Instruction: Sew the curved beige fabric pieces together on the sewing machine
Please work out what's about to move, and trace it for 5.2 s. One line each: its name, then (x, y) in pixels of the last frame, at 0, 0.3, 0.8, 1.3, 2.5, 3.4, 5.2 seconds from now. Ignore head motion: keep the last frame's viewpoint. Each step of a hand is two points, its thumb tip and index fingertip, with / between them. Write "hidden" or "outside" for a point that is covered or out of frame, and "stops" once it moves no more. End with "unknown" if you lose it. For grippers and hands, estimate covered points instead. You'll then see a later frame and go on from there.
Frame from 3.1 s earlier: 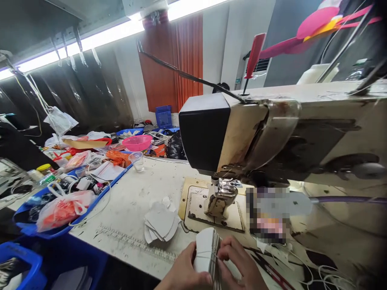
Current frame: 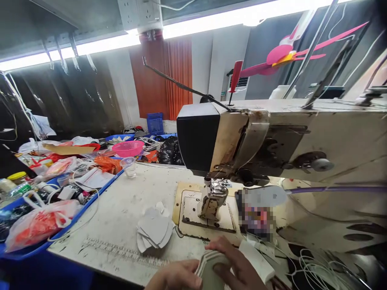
stack of curved beige fabric pieces: (213, 271) (206, 248) (216, 253) (197, 241) (194, 234) stops
loose pile of beige fabric pieces: (155, 230) (155, 230) (155, 230) (155, 230) (155, 230) (155, 229) (154, 237)
left hand: (203, 283)/(216, 274) (213, 264)/(217, 262) outside/(218, 255) (193, 261)/(189, 220) (142, 231)/(137, 216) (138, 219)/(145, 215) unknown
right hand: (218, 263)/(209, 248) (216, 281)/(212, 230) (218, 252)/(213, 265) (209, 247)/(207, 239) (178, 249)/(175, 233) (163, 235)/(164, 224) (162, 246)/(163, 235)

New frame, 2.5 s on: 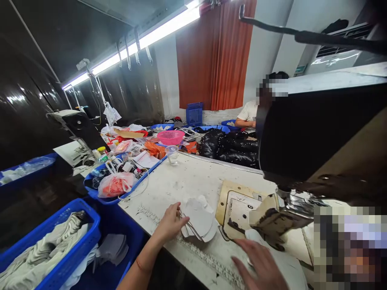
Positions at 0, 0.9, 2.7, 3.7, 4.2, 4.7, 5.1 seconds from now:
loose pile of beige fabric pieces: (200, 221) (199, 221) (201, 231) (217, 260) (223, 253) (204, 224) (200, 220)
small bunch of pale fabric pieces: hidden hidden hidden (218, 246) (220, 240) (188, 199) (167, 201)
left hand: (187, 218)/(182, 203) (183, 206)/(189, 204) unknown
right hand: (227, 254)/(225, 236) (207, 230)/(209, 220) (212, 245)/(212, 233) (243, 278)/(233, 264) (258, 284)/(250, 262) unknown

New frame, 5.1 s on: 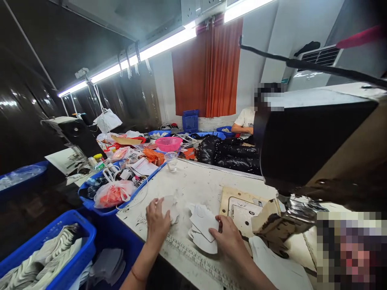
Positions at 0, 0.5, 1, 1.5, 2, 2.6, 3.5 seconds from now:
stack of curved beige fabric pieces: (279, 267) (279, 267) (279, 267) (279, 267) (279, 267) (279, 267) (295, 279)
loose pile of beige fabric pieces: (203, 229) (195, 232) (195, 232) (200, 227) (210, 228) (246, 242) (257, 265)
left hand: (168, 212)/(165, 200) (184, 213)/(183, 209) (153, 209)/(159, 210) (210, 253)/(200, 224) (203, 249)/(201, 237) (194, 222)/(194, 217) (232, 261)/(244, 236)
right hand: (213, 225)/(215, 219) (205, 221)/(205, 224) (214, 224)/(214, 225) (211, 213)/(211, 210) (208, 213)/(210, 208) (217, 262)/(214, 235) (300, 282)/(289, 259)

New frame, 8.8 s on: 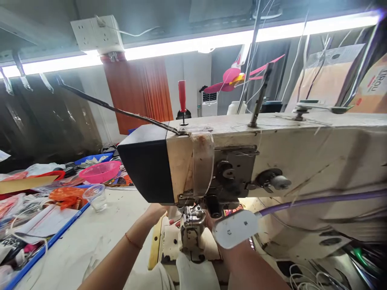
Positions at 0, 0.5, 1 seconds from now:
stack of curved beige fabric pieces: (174, 213) (166, 216) (163, 215)
left hand: (174, 205)/(173, 211) (161, 213)/(162, 206) (155, 213)/(158, 206)

